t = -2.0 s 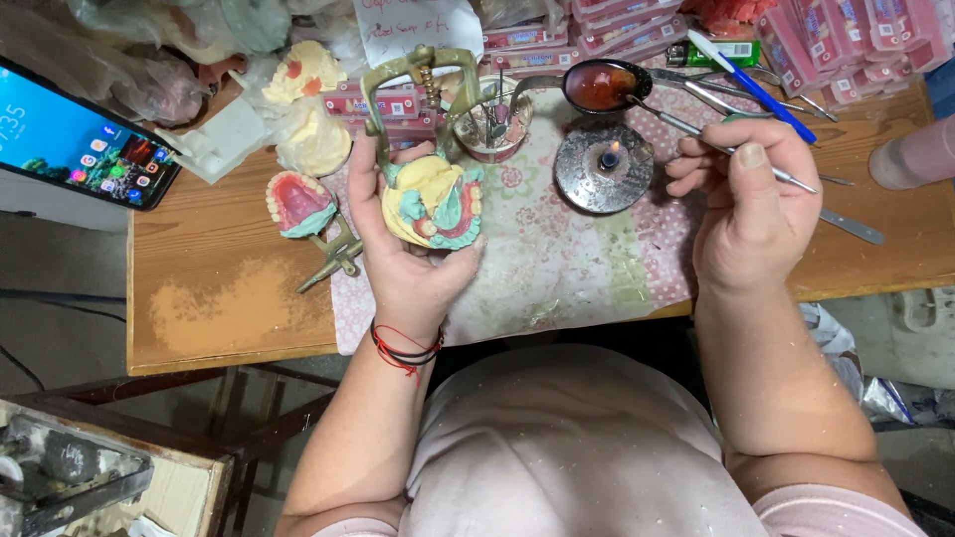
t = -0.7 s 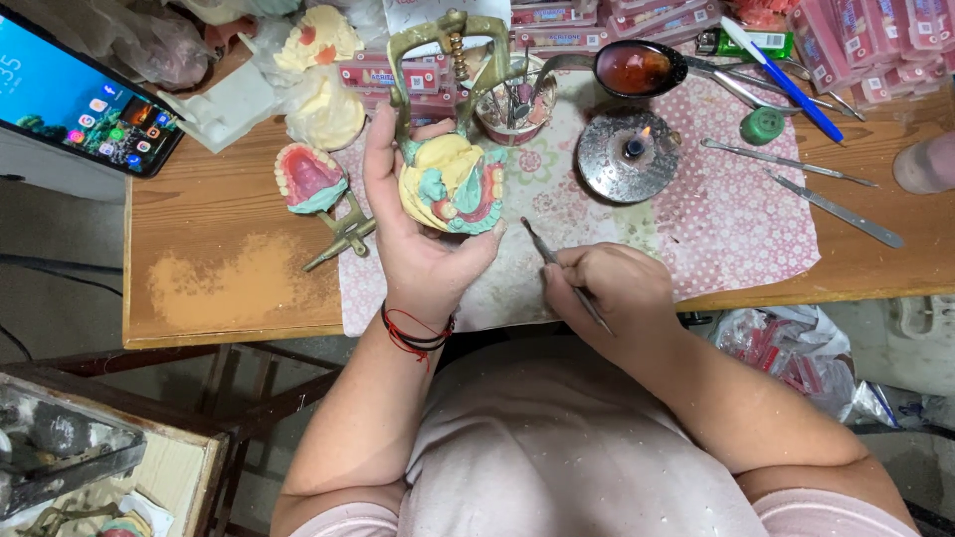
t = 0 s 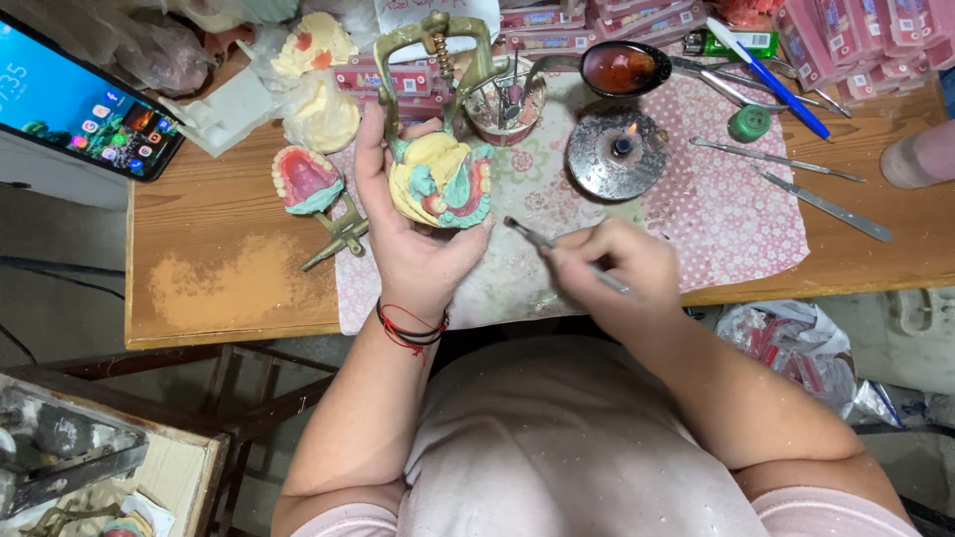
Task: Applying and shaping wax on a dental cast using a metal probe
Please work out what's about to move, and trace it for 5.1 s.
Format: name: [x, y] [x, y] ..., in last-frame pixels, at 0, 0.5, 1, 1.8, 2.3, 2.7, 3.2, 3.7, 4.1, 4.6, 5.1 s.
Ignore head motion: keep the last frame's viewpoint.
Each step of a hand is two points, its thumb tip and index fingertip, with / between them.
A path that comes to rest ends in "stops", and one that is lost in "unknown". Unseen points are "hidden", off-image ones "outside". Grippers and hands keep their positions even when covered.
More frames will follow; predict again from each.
dental cast on brass articulator: [440, 154] [442, 154] [452, 156] [488, 171] stops
metal wax probe: [569, 257] [739, 127] [772, 111] [744, 124] [629, 204] [626, 217] [620, 221] [621, 218] [624, 205] [624, 206] [640, 204]
left hand: [486, 210]/[374, 116] [488, 214]/[382, 117] [496, 210]/[393, 116] [509, 227]/[436, 127] [505, 239]/[454, 132] [503, 239]/[454, 135] [505, 238]/[456, 136] [506, 236]/[459, 136] [500, 248]/[458, 136] [502, 246]/[462, 137] [505, 240]/[451, 138]
right hand: [555, 258]/[571, 272] [716, 107]/[750, 127] [740, 107]/[768, 93] [758, 103]/[724, 110] [642, 206]/[619, 201] [641, 219]/[616, 211] [632, 227]/[608, 215] [630, 222]/[606, 211] [634, 212]/[613, 201] [635, 213]/[613, 199] [661, 205]/[634, 198]

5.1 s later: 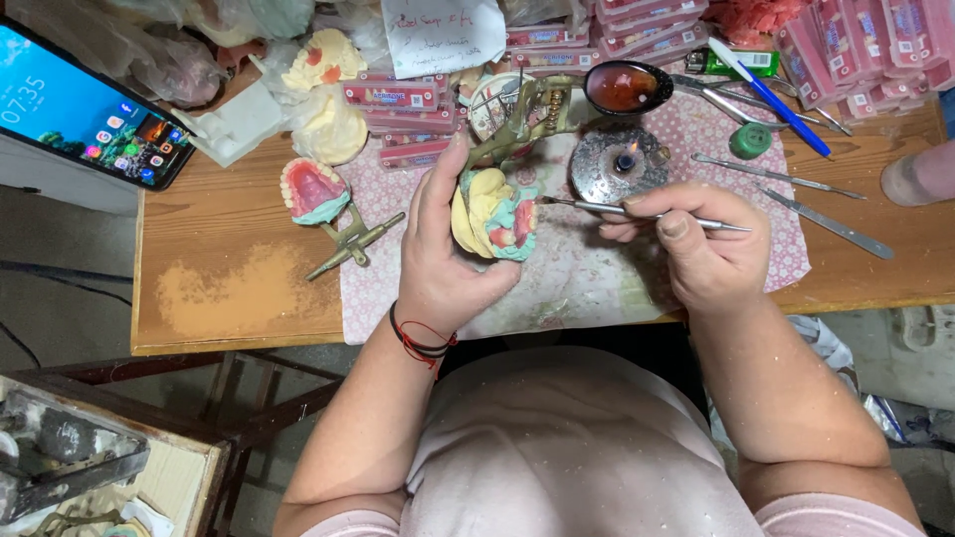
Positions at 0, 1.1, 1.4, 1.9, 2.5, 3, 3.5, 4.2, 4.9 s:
dental cast on brass articulator: [497, 185] [482, 179] [480, 178] [486, 181] [505, 191] [516, 194] [519, 194] [515, 195] [495, 178]
metal wax probe: [643, 215] [739, 171] [741, 171] [739, 172] [731, 171] [646, 236] [644, 233] [647, 246] [730, 118]
left hand: [509, 249]/[457, 149] [519, 237]/[429, 133] [512, 259]/[427, 133] [521, 250]/[439, 137] [526, 247]/[459, 151] [524, 246]/[481, 160] [509, 249]/[487, 155] [512, 245]/[480, 158] [512, 238]/[439, 144]
right hand: [663, 216]/[637, 209] [752, 143]/[726, 161] [757, 144]/[729, 163] [756, 144]/[732, 164] [752, 144]/[728, 163] [648, 237]/[620, 232] [638, 239]/[611, 231] [651, 252]/[615, 246] [762, 98]/[716, 105]

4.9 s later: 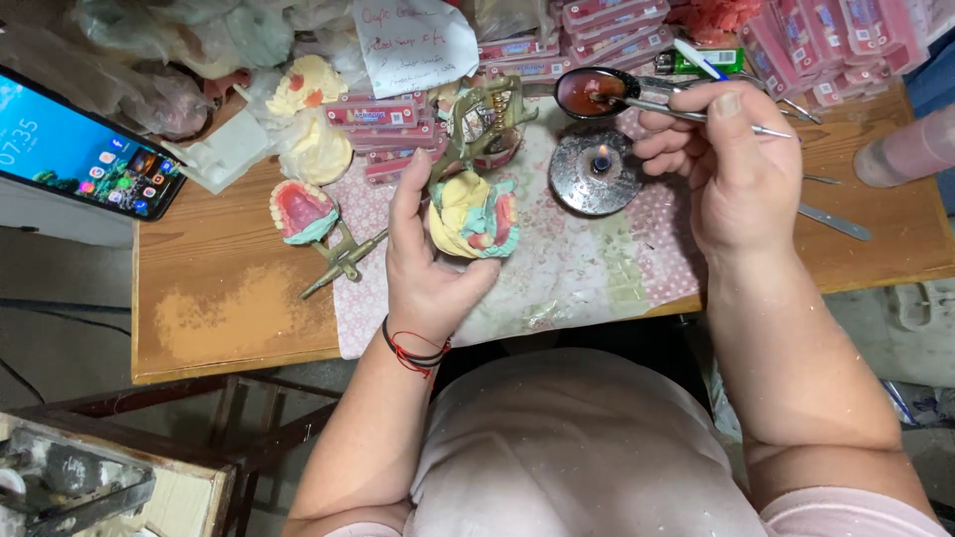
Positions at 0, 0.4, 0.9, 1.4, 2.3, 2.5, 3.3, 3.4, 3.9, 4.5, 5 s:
metal wax probe: [694, 115] [700, 140] [603, 229] [609, 230] [686, 172] [691, 174] [694, 174] [693, 174] [694, 176] [689, 185] [618, 245]
left hand: [496, 244]/[418, 158] [505, 241]/[421, 154] [505, 246]/[425, 161] [496, 250]/[426, 157] [504, 245]/[424, 157] [507, 248]/[428, 157] [505, 255]/[433, 159] [509, 251]/[436, 159] [500, 252]/[438, 160] stops
right hand: [720, 94]/[680, 104] [726, 118]/[684, 126] [631, 227]/[599, 225] [635, 224]/[602, 226] [697, 147]/[677, 163] [702, 150]/[680, 166] [705, 153]/[687, 167] [706, 153]/[687, 169] [705, 153]/[687, 167] [699, 164]/[676, 176] [623, 244]/[593, 242]

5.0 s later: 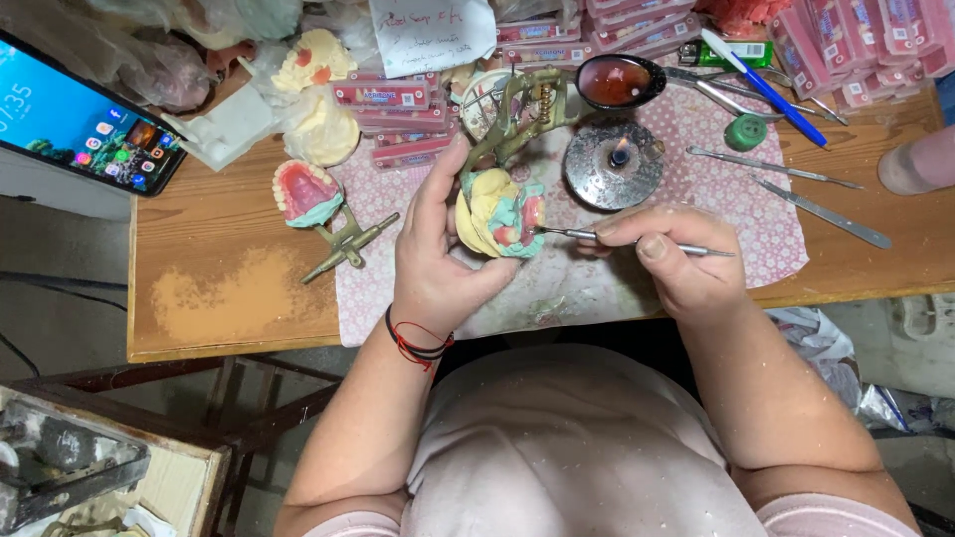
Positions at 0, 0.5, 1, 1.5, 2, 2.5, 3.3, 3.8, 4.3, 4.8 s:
metal wax probe: [636, 242] [634, 240] [636, 242] [632, 249] [638, 226] [732, 117] [648, 223] [647, 226] [633, 266] [619, 276]
left hand: [517, 245]/[459, 146] [523, 248]/[460, 147] [525, 229]/[453, 140] [519, 240]/[457, 137] [522, 240]/[451, 141] [516, 238]/[450, 139] [522, 244]/[481, 155] [511, 241]/[486, 152] [513, 242]/[456, 158] [523, 247]/[431, 164]
right hand: [642, 241]/[608, 238] [639, 244]/[605, 237] [644, 248]/[606, 238] [642, 256]/[604, 253] [660, 238]/[618, 220] [760, 98]/[711, 97] [648, 221]/[614, 219] [641, 229]/[609, 226] [638, 282]/[599, 265] [626, 300]/[592, 272]

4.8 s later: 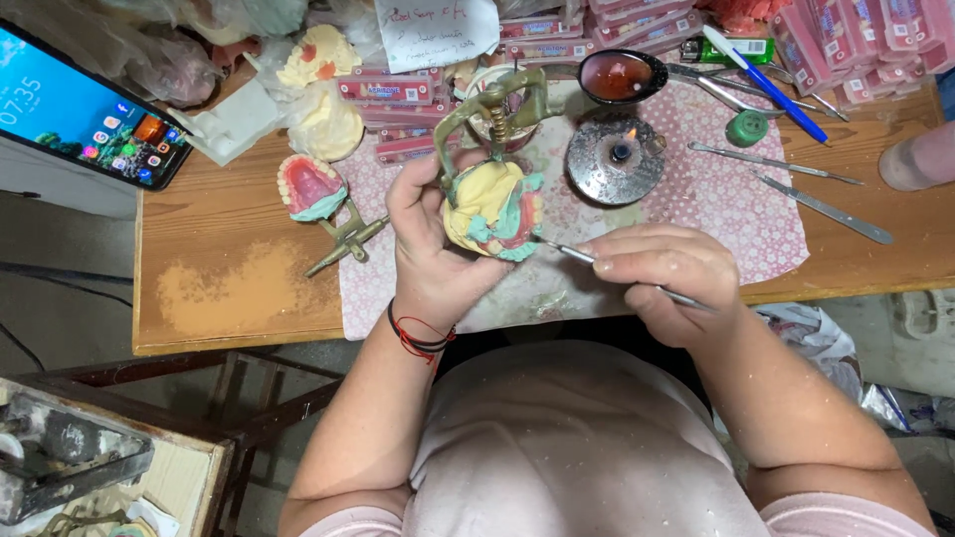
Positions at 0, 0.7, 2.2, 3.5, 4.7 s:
dental cast on brass articulator: [492, 182] [479, 180] [510, 184] [499, 190] [486, 207]
metal wax probe: [624, 273] [658, 253] [645, 236] [655, 252] [717, 162]
left hand: [528, 245]/[437, 162] [530, 234]/[422, 162] [514, 228]/[487, 205] [510, 240]/[471, 202] [539, 239]/[484, 167]
right hand: [630, 297]/[597, 269] [658, 266]/[623, 245] [658, 244]/[632, 239] [654, 261]/[629, 254] [748, 141]/[711, 151]

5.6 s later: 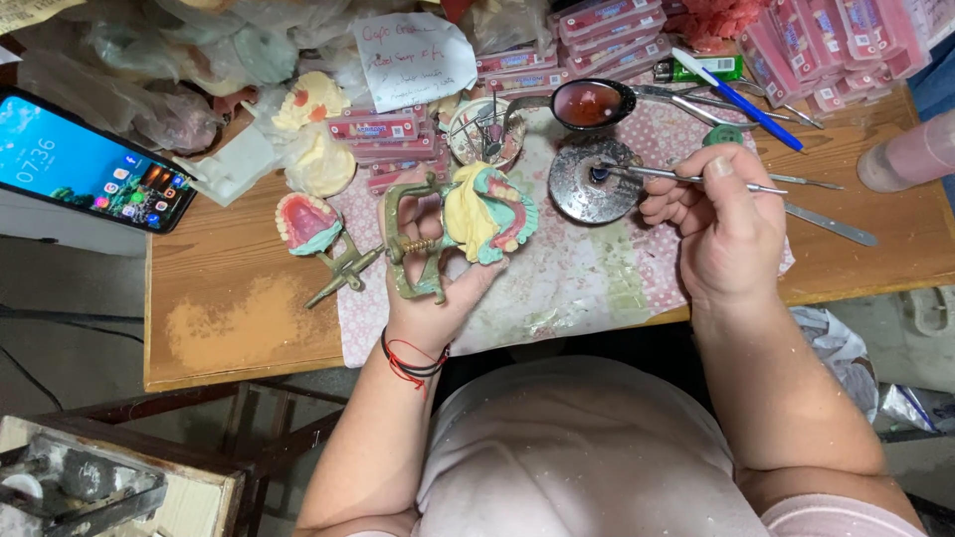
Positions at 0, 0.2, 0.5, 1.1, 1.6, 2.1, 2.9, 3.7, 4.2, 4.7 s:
metal wax probe: [691, 179] [693, 177] [695, 124] [672, 188] [613, 236] [615, 230] [684, 174] [695, 174] stops
left hand: [501, 263]/[426, 196] [503, 259]/[467, 209] [508, 269]/[434, 195] [493, 255]/[435, 229] [502, 247]/[437, 228] [499, 251]/[438, 228] [503, 257]/[445, 213] stops
right hand: [712, 160]/[687, 171] [713, 157]/[688, 168] [720, 107]/[690, 111] [689, 169]/[654, 179] [627, 238]/[599, 235] [637, 233]/[607, 234] [707, 154]/[682, 166] [716, 156]/[692, 166] stops

